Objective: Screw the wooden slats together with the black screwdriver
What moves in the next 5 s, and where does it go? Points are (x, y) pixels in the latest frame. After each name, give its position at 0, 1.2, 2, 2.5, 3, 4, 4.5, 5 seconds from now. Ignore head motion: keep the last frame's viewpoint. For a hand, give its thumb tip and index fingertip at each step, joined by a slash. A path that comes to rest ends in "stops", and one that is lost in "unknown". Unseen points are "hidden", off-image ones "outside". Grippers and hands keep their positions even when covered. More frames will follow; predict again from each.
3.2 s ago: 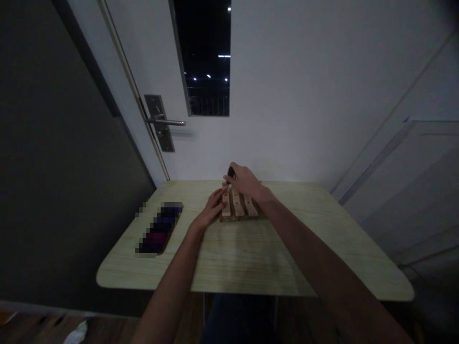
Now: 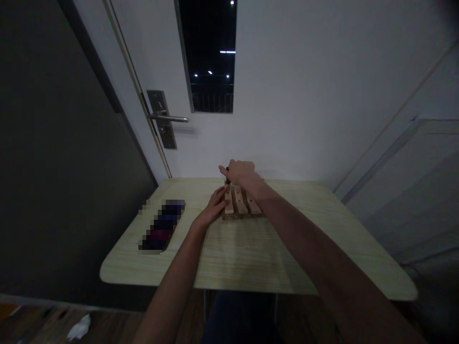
right hand: (219, 168)/(233, 169) (226, 178)/(228, 173) (223, 180)/(231, 175) (224, 184)/(227, 179) (221, 169)/(231, 166) (227, 171)/(232, 170) (231, 171)/(229, 171) (228, 173)/(235, 170)

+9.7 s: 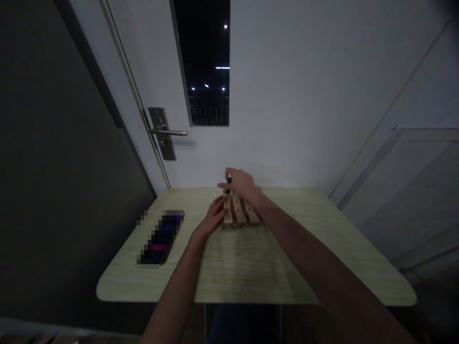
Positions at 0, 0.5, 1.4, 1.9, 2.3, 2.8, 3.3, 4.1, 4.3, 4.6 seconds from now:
wooden slat assembly: (242, 209) (243, 209) (242, 210) (244, 207) (245, 204) stops
left hand: (226, 209)/(227, 197) (226, 210)/(227, 198) (227, 209)/(227, 197) (228, 207)/(229, 196) (230, 203)/(231, 192) (231, 199)/(233, 189) stops
right hand: (219, 185)/(225, 179) (228, 179)/(223, 178) (227, 182)/(217, 178) (230, 181)/(224, 179) (237, 175)/(229, 172) (234, 174)/(230, 173) (234, 176)/(227, 170) stops

